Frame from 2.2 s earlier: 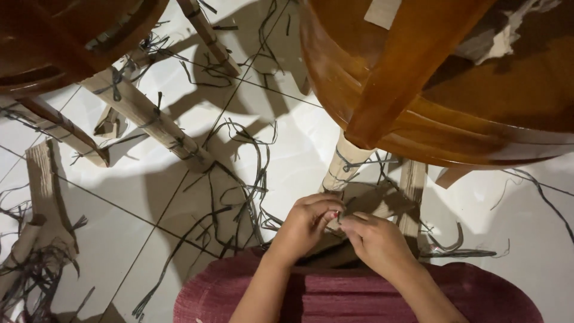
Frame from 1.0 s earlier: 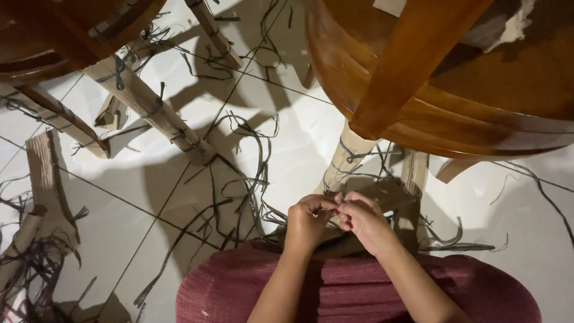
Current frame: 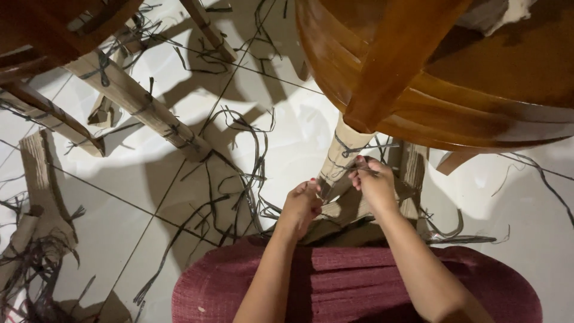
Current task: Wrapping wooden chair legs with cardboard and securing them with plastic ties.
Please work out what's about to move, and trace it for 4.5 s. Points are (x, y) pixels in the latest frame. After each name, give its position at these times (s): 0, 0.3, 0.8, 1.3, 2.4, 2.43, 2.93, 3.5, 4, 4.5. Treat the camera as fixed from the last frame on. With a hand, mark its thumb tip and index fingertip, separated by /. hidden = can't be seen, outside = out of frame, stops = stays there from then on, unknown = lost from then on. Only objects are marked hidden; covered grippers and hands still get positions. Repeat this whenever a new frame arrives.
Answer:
black plastic tie: (330, 187) (332, 184) (329, 192) (333, 187) (330, 185) (330, 185) (327, 182) (330, 185) (323, 176) (323, 176)
left hand: (317, 187)/(320, 190) (331, 188)/(330, 191) (336, 186)/(332, 183) (335, 187)/(333, 183) (335, 195)/(333, 189) (334, 196)/(332, 188) (331, 196)/(332, 187) (328, 197)/(330, 190) (319, 213)/(322, 204) (352, 294)/(346, 283)
right hand: (359, 159)/(351, 175) (352, 182)/(352, 195) (330, 210)/(328, 203) (340, 197)/(339, 189) (332, 190)/(333, 184) (332, 189)/(333, 183) (336, 192)/(331, 184) (337, 184)/(335, 183) (345, 201)/(350, 195) (336, 282)/(335, 280)

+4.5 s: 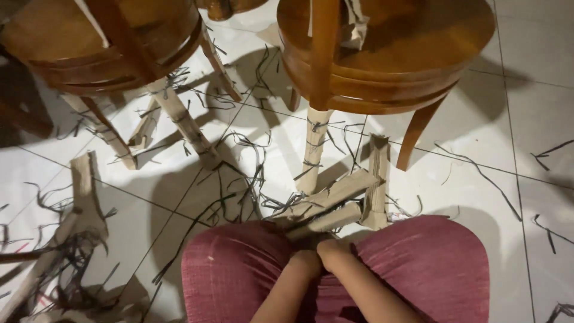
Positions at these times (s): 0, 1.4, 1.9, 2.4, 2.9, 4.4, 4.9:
black plastic tie: hidden (295, 203) (308, 199) (310, 191) (313, 185) (312, 195) (310, 195)
left hand: (340, 263)/(336, 261) (325, 240)/(317, 249) (301, 193)/(309, 197) (303, 209)/(304, 222) (292, 179)/(293, 179) (318, 199)/(313, 205) (315, 196)/(316, 201)
right hand: (327, 256)/(327, 258) (299, 203)/(296, 203) (321, 201)/(320, 204) (315, 195)/(315, 198) (341, 177)/(341, 175) (318, 201)/(319, 203) (314, 207)/(321, 209)

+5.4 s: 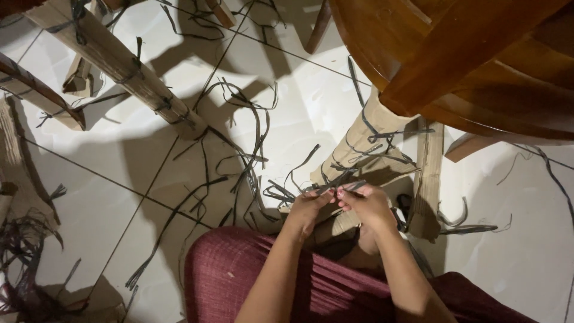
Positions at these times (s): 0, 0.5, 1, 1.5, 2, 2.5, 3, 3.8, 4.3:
left hand: (334, 193)/(330, 195) (334, 195)/(331, 199) (333, 197)/(332, 201) (323, 201)/(326, 204) (315, 181)/(322, 185) (300, 171)/(308, 180) (334, 188)/(333, 187) stops
right hand: (341, 193)/(342, 189) (330, 187)/(335, 189) (333, 182)/(340, 196) (351, 179)/(347, 190) (335, 192)/(336, 192) (342, 183)/(347, 182) (345, 188)/(346, 187) (331, 203)/(333, 204) (333, 187)/(335, 191)

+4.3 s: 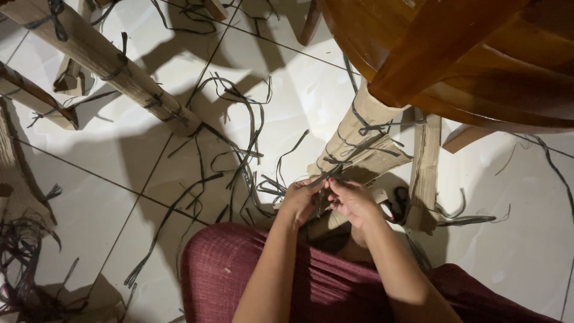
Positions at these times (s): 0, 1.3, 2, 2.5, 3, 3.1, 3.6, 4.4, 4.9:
right hand: (329, 181)/(332, 185) (333, 184)/(332, 177) (329, 176)/(331, 174) (333, 177)/(341, 177) (333, 176)/(341, 176) (335, 175)/(341, 175) (333, 175)/(337, 178) (343, 174)/(348, 173) (355, 166)/(357, 162)

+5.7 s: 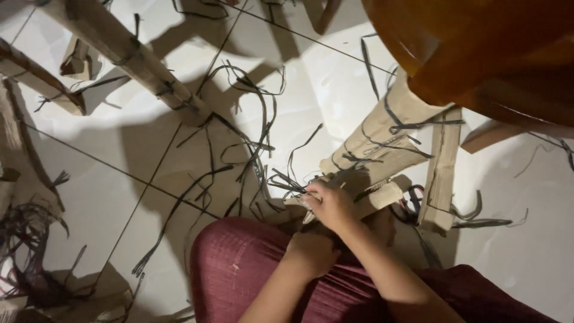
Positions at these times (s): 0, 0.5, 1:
right hand: (304, 199)/(309, 192) (314, 183)/(310, 180) (292, 190)/(304, 193)

